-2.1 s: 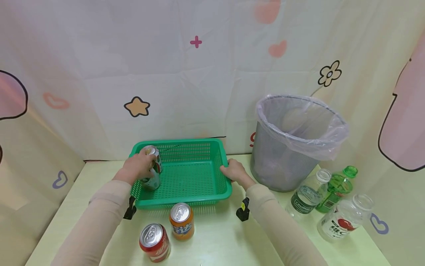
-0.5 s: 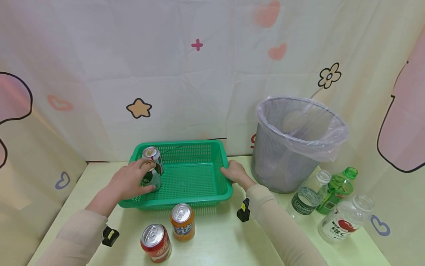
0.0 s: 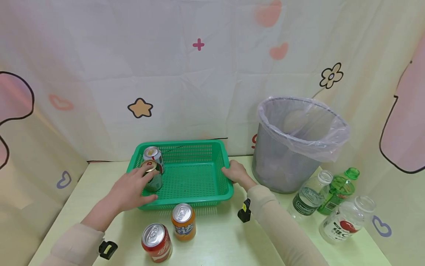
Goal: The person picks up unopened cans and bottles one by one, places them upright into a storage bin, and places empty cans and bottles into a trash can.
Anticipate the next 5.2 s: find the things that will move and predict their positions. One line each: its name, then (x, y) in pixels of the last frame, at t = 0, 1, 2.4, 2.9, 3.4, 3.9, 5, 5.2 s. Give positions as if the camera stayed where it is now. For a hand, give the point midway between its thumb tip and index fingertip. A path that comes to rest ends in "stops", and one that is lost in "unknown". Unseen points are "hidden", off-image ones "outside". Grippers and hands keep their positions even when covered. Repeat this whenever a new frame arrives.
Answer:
left hand: (163, 181) (169, 197) (172, 224) (174, 230) (173, 234) stops

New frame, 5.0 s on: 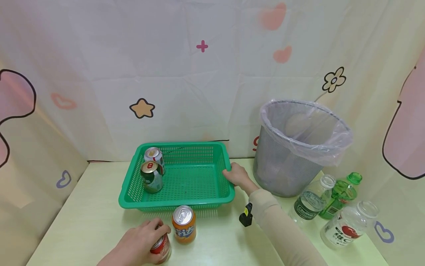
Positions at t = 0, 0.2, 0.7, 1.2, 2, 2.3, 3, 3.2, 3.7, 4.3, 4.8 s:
red soda can: (159, 247) (158, 246) (153, 242) (150, 234) (145, 225) (143, 219) (141, 198) (140, 191) (141, 183) (146, 182) (146, 185)
left hand: (172, 237) (171, 237) (166, 233) (161, 227) (157, 217) (155, 211) (151, 191) (151, 185) (153, 175) (157, 175) (157, 178)

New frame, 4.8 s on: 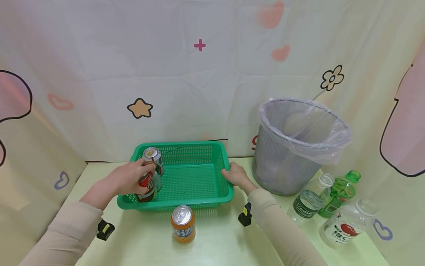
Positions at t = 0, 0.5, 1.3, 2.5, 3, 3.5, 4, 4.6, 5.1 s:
left hand: (156, 179) (153, 183) (156, 187) (157, 188) (157, 188) (157, 186) (158, 183) stops

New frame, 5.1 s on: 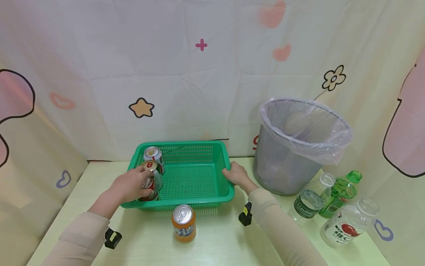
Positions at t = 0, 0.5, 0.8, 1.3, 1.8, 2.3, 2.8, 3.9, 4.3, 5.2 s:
left hand: (158, 181) (165, 183) (170, 187) (179, 193) (188, 202) (194, 210) (197, 215) (194, 221) (194, 223) (194, 224)

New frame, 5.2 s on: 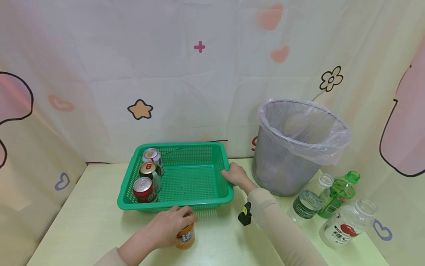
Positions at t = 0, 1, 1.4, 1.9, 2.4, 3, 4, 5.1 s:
orange Fanta can: (185, 231) (185, 232) (185, 232) (185, 232) (186, 230) (186, 225) (183, 207) (172, 185)
left hand: (193, 225) (193, 226) (193, 227) (193, 228) (194, 228) (194, 222) (190, 204) (179, 180)

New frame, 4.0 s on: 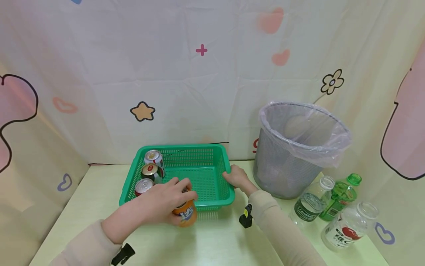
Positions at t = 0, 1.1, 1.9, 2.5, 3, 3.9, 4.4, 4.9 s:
orange Fanta can: (185, 208) (173, 186) (177, 179) (177, 178) (176, 176) (173, 176) (174, 176) (174, 173)
left hand: (191, 205) (181, 182) (186, 174) (187, 173) (186, 169) (185, 169) (184, 169) (184, 164)

